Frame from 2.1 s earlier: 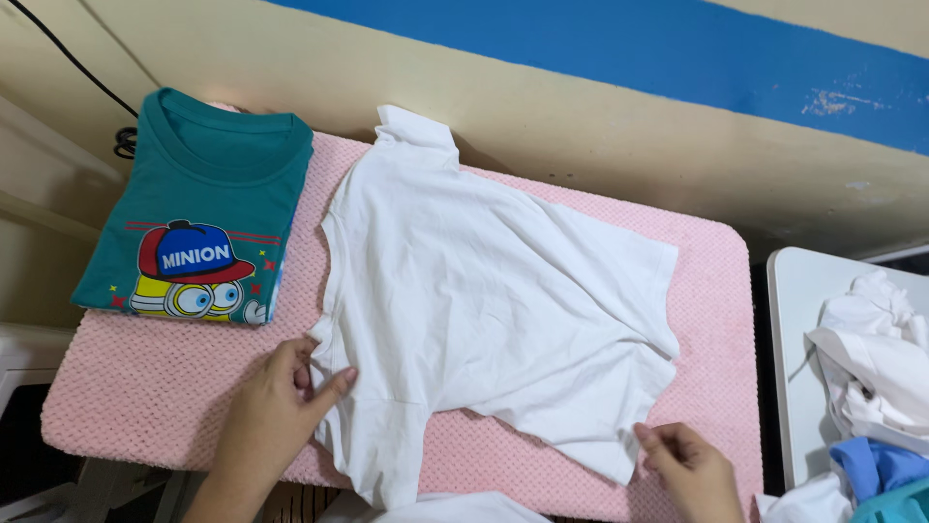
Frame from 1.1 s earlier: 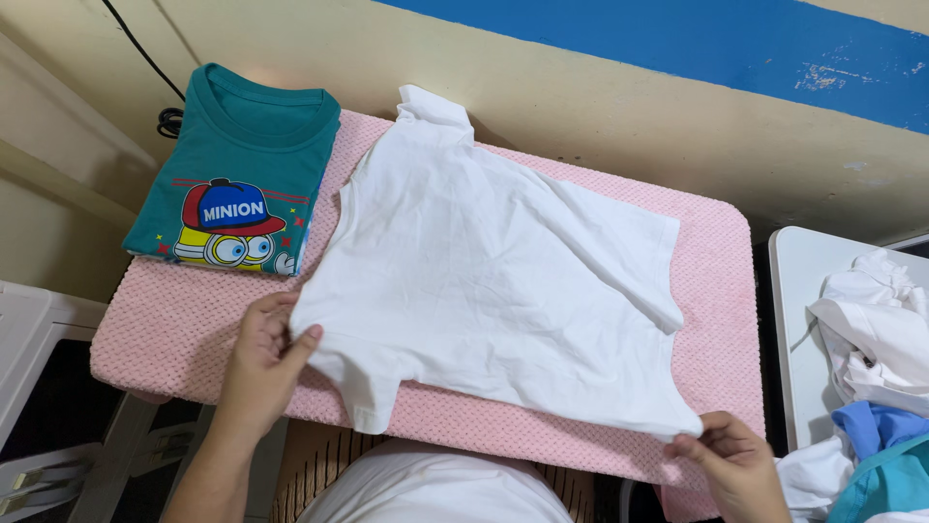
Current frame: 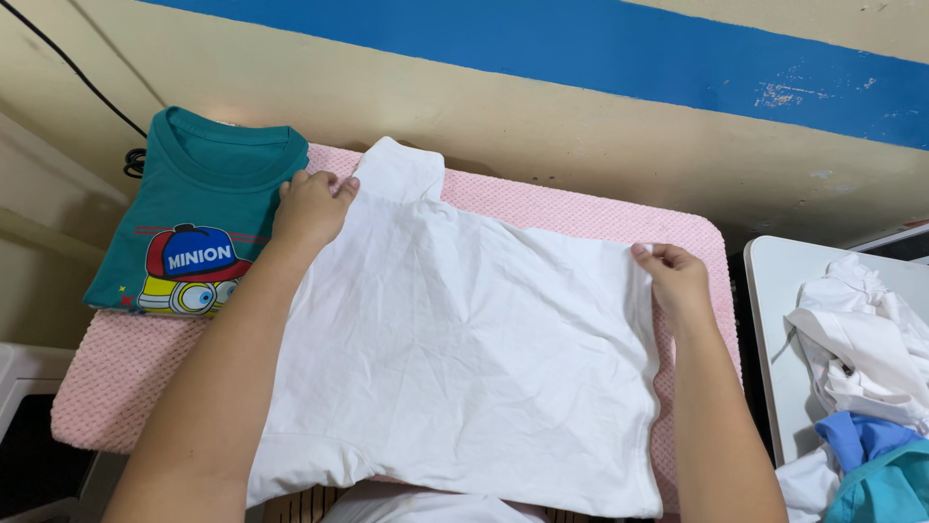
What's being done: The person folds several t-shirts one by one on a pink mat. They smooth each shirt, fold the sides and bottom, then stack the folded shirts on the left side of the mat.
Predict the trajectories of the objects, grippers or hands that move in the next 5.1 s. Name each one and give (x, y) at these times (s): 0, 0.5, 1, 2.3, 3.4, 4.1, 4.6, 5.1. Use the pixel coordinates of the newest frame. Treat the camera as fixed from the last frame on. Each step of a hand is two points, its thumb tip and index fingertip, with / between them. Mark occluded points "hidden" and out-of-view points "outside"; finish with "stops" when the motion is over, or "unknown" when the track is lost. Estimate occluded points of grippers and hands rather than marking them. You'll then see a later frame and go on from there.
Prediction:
plain white t-shirt: (464, 356) (473, 320) (469, 315) (470, 315) (479, 315) (493, 252) (481, 257) (478, 273)
left hand: (354, 185)/(336, 185) (360, 157)/(340, 155) (365, 181)/(334, 157) (373, 225)/(371, 185) (268, 405)/(301, 378) (333, 205)/(317, 189) (319, 243)/(313, 258) (298, 333)/(299, 312)
right hand: (638, 247)/(642, 258) (649, 209)/(653, 214) (634, 222)/(651, 217) (613, 259)/(636, 226) (643, 475)/(651, 452) (667, 276)/(669, 257) (661, 333)/(656, 314) (667, 376)/(661, 364)

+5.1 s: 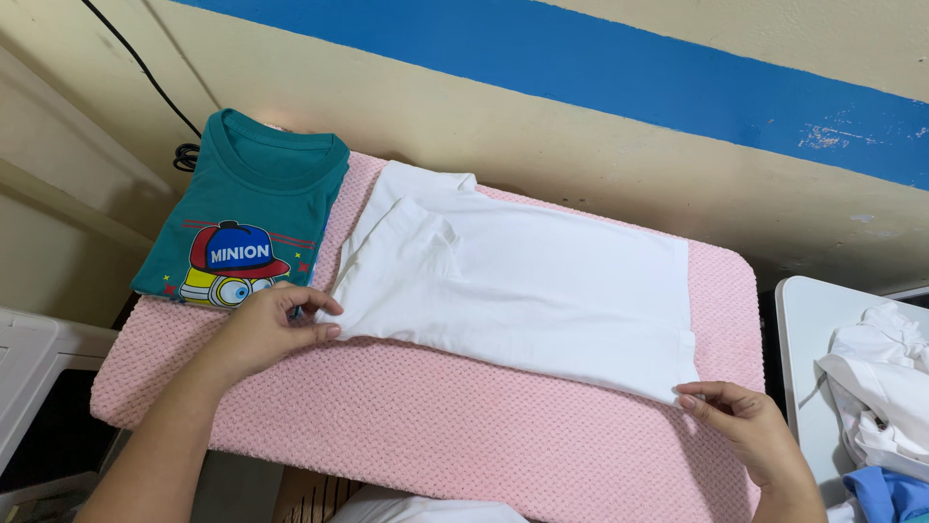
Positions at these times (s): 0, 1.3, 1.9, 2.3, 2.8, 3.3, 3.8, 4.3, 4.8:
plain white t-shirt: (511, 288) (506, 326) (504, 316) (503, 312) (502, 327) (485, 314) (503, 328) (508, 320) (508, 320)
left hand: (333, 331)/(335, 311) (486, 395)/(485, 375) (531, 402)/(546, 355) (530, 406)/(544, 360) (556, 303)/(555, 288) (670, 256)/(656, 252) (681, 266)/(654, 255) (517, 234)/(512, 231) (399, 273)/(399, 246)
right hand: (691, 407)/(685, 394) (704, 315)/(709, 303) (693, 270)/(694, 261) (696, 269)/(694, 262) (673, 299)/(676, 316) (679, 417)/(698, 394) (694, 435)/(710, 413) (608, 336)/(617, 303) (581, 304)/(612, 262)

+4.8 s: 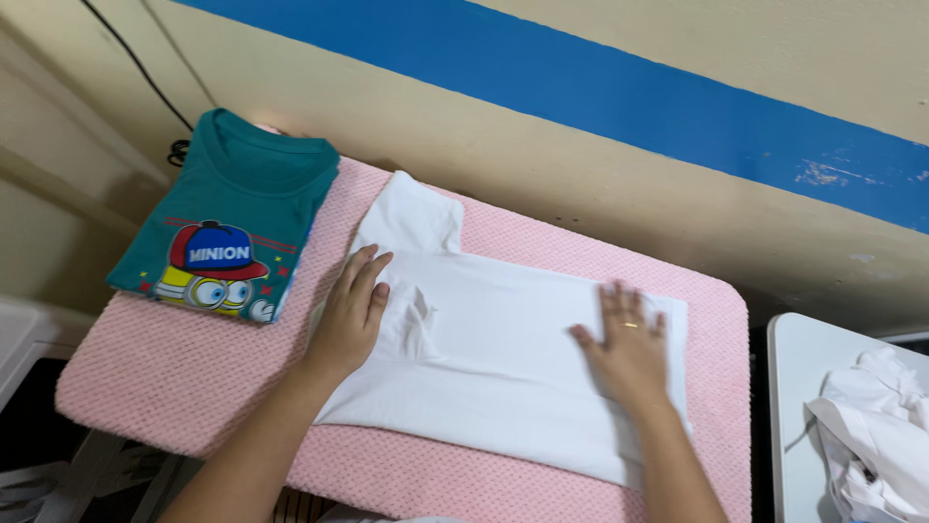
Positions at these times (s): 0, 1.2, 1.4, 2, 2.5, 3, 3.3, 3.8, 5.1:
plain white t-shirt: (493, 346) (478, 348) (471, 353) (464, 350) (458, 343) (491, 340) (489, 337) (481, 344) (485, 349)
left hand: (383, 287)/(386, 259) (373, 280)/(368, 254) (368, 273)/(361, 247) (342, 311)/(345, 268) (294, 392)/(287, 382) (304, 408)/(284, 396) (300, 399)/(291, 387) (281, 401)/(267, 394) (363, 278)/(358, 256)
right hand: (571, 328)/(605, 285) (431, 307)/(444, 295) (427, 289)/(440, 272) (425, 321)/(437, 280) (475, 401)/(473, 372) (680, 433)/(691, 433) (683, 439)/(706, 417) (676, 454)/(689, 428) (663, 362)/(672, 339)

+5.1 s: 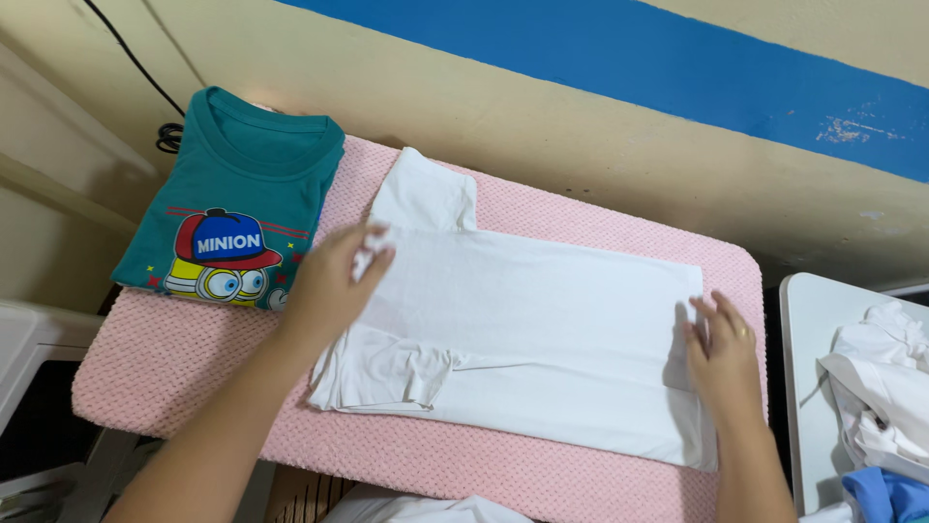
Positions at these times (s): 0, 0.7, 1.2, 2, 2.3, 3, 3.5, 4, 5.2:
plain white t-shirt: (515, 327) (518, 333) (523, 367) (513, 375) (520, 379) (511, 365) (515, 370) stops
left hand: (388, 262)/(379, 240) (394, 199)/(384, 179) (336, 371)/(353, 345) (367, 310)/(353, 287) (370, 312)/(365, 281) (364, 301)/(353, 267) (374, 284)/(354, 290) (359, 273)/(359, 263) (434, 387)/(423, 327)
right hand: (687, 330)/(694, 306) (708, 309)/(714, 304) (709, 386)/(708, 375) (645, 364)/(637, 344) (405, 368)/(412, 306) (671, 362)/(715, 349) (703, 346)/(713, 359) (707, 363)/(727, 368) (642, 341)/(670, 319)

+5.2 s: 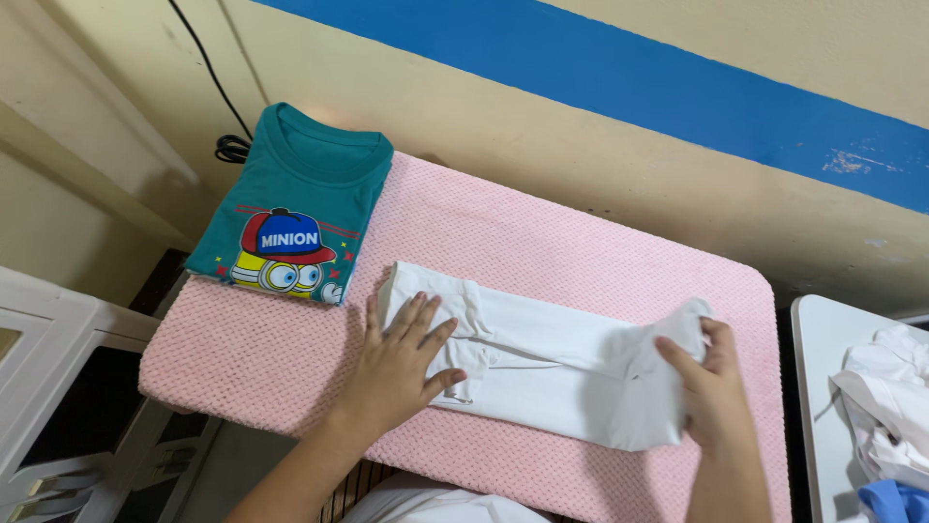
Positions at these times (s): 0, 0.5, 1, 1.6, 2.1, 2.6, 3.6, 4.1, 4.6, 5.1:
plain white t-shirt: (544, 363) (462, 345) (458, 337) (462, 341) (395, 333) (253, 106) (291, 204) stops
white t-shirt with black logo patch: (885, 407) (885, 407) (885, 407) (885, 407) (885, 407) (885, 407) (885, 407) (885, 407) outside (628, 376)
left hand: (464, 375)/(455, 320) (412, 329)/(400, 271) (452, 336)/(450, 290) (453, 336)/(440, 301) (392, 328)/(433, 330) (199, 128)/(246, 85) (306, 293)/(208, 264) (552, 373)/(569, 340) (565, 375)/(566, 334) (448, 272)/(458, 253)
right hand: (656, 342)/(682, 324) (471, 334)/(485, 290) (429, 411)/(459, 308) (533, 367)/(562, 336) (431, 371)/(451, 330) (468, 313)/(484, 278) (491, 351)/(500, 303) (822, 422)/(845, 414) (889, 354)/(886, 350) (860, 343)/(831, 320)

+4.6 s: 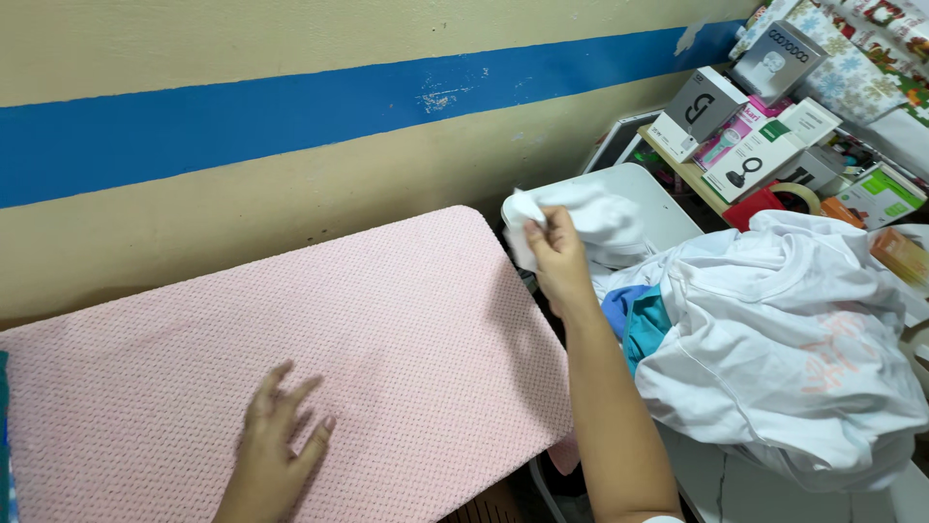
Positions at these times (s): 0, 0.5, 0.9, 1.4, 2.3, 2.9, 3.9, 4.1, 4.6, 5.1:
white t-shirt with black logo patch: (581, 225) (387, 375) (365, 408) (391, 395) (399, 424) (309, 465) (326, 450) (332, 391) (305, 402) (311, 408)
left hand: (331, 415)/(318, 376) (118, 428)/(147, 387) (198, 434)/(156, 405) (269, 449)/(272, 424) (278, 433)/(278, 414) (157, 413)/(170, 403) (258, 427)/(240, 383) (146, 448)/(123, 400) (238, 410)/(225, 371) (204, 419)/(189, 380)
right hand: (533, 222)/(534, 219) (503, 231)/(484, 225) (425, 334)/(426, 320) (303, 407)/(302, 386) (335, 430)/(320, 390) (318, 393)/(282, 362) (311, 339)/(310, 335) (470, 227)/(479, 241) (289, 434)/(266, 358) (294, 386)/(278, 362)

